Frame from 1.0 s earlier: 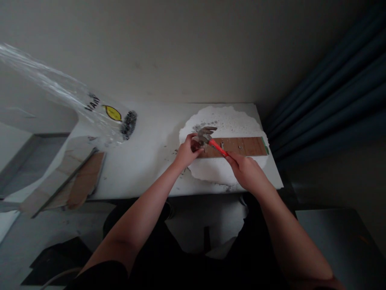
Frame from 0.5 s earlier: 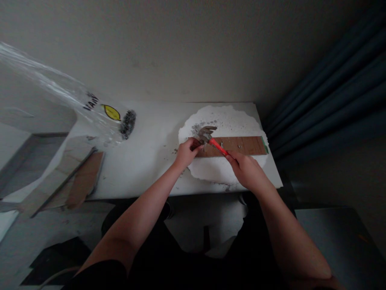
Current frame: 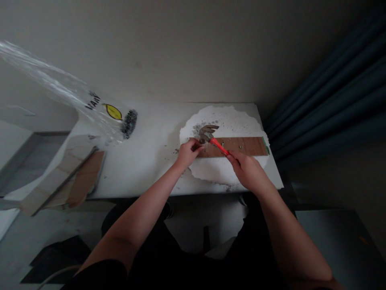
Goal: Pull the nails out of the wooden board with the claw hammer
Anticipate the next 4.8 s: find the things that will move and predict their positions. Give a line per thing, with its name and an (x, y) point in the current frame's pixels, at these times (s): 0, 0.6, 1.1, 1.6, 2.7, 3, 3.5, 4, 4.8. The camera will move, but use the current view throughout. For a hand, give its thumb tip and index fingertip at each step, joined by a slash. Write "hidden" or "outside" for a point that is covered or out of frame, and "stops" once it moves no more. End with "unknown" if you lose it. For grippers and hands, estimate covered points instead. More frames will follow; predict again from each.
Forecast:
claw hammer with red and black handle: (221, 148) (218, 150) (218, 149) (219, 153) (223, 154) (223, 155) (231, 148) stops
left hand: (203, 148)/(201, 147) (192, 148)/(196, 139) (196, 150)/(196, 143) (193, 149)/(196, 140) (182, 158)/(181, 157) (180, 158)/(179, 157) (177, 145)/(176, 137) (203, 146)/(203, 144) (203, 146)/(205, 144)
right hand: (228, 157)/(225, 156) (225, 157)/(223, 157) (224, 158)/(222, 157) (225, 160)/(223, 159) (227, 161)/(225, 160) (227, 161)/(225, 160) (237, 156)/(233, 155) stops

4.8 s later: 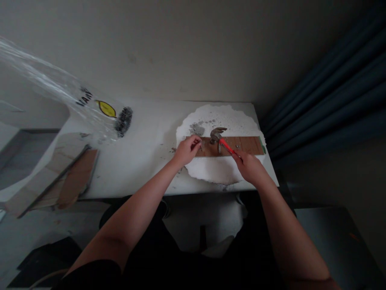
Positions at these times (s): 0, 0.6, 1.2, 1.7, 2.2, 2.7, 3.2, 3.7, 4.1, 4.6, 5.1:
claw hammer with red and black handle: (229, 148) (228, 148) (228, 148) (228, 148) (228, 148) (223, 146) (224, 146) (222, 146) (219, 148) (219, 148) (222, 145)
left hand: (200, 145)/(201, 143) (200, 145)/(203, 143) (200, 146)/(200, 138) (201, 146)/(201, 141) (200, 147)/(199, 141) (200, 147)/(198, 138) stops

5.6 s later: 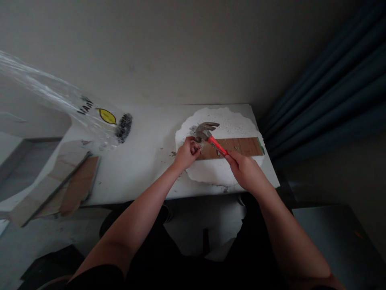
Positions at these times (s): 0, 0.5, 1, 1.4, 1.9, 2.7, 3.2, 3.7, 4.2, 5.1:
left hand: (199, 151)/(195, 141) (198, 151)/(195, 141) (198, 151)/(195, 141) (199, 151)/(196, 141) (199, 151)/(196, 141) (199, 152)/(196, 141) (191, 150)/(196, 146) (201, 152)/(199, 148) (200, 151)/(199, 151) (201, 151)/(199, 152)

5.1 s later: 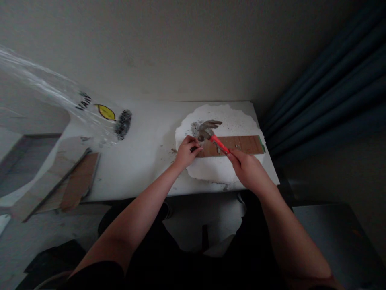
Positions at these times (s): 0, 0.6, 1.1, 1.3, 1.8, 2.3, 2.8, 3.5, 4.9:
claw hammer with red and black handle: (222, 146) (225, 145) (218, 153) (222, 150) (217, 154) (234, 146) (236, 142) stops
left hand: (201, 149)/(200, 150) (202, 150)/(200, 149) (185, 140)/(187, 132) (184, 140)/(185, 131) (177, 140)/(177, 131) (184, 148)/(190, 147) (185, 149)/(193, 150) (186, 148)/(192, 146) (199, 155)/(202, 149)
right hand: (228, 156)/(225, 156) (232, 156)/(228, 153) (225, 161)/(223, 160) (226, 159)/(224, 157) (225, 163)/(224, 160) (236, 150)/(240, 142) (239, 143)/(242, 142) (203, 151)/(202, 152) (228, 146)/(229, 139)

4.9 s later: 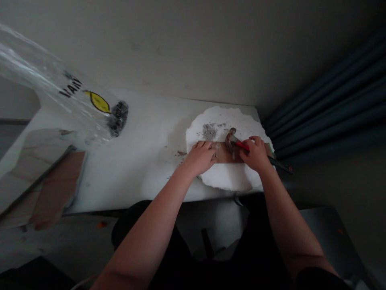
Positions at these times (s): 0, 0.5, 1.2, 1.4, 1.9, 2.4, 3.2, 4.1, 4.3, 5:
left hand: (215, 160)/(216, 153) (210, 158)/(210, 146) stops
right hand: (242, 151)/(242, 144) (231, 150)/(227, 149) (214, 156)/(212, 152) stops

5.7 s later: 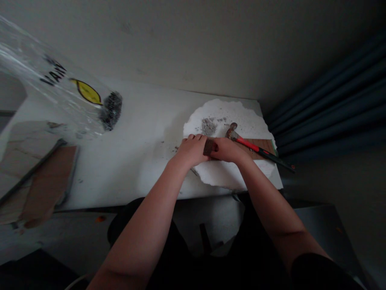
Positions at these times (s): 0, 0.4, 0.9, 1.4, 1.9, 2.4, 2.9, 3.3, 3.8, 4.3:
left hand: (209, 157)/(207, 141) (210, 157)/(207, 142) (210, 157)/(207, 142) (210, 157)/(207, 142) (216, 154)/(217, 144) (177, 153)/(176, 152) (184, 143)/(183, 143) (195, 149)/(204, 151) (191, 148)/(197, 151) (193, 147)/(197, 149)
right hand: (211, 152)/(210, 149) (213, 152)/(212, 152) (213, 153)/(211, 152) (216, 152)/(213, 152) (221, 145)/(222, 145) (216, 152)/(214, 152) (206, 144)/(198, 137) (212, 144)/(206, 146) (215, 143)/(210, 141) (215, 152)/(213, 152)

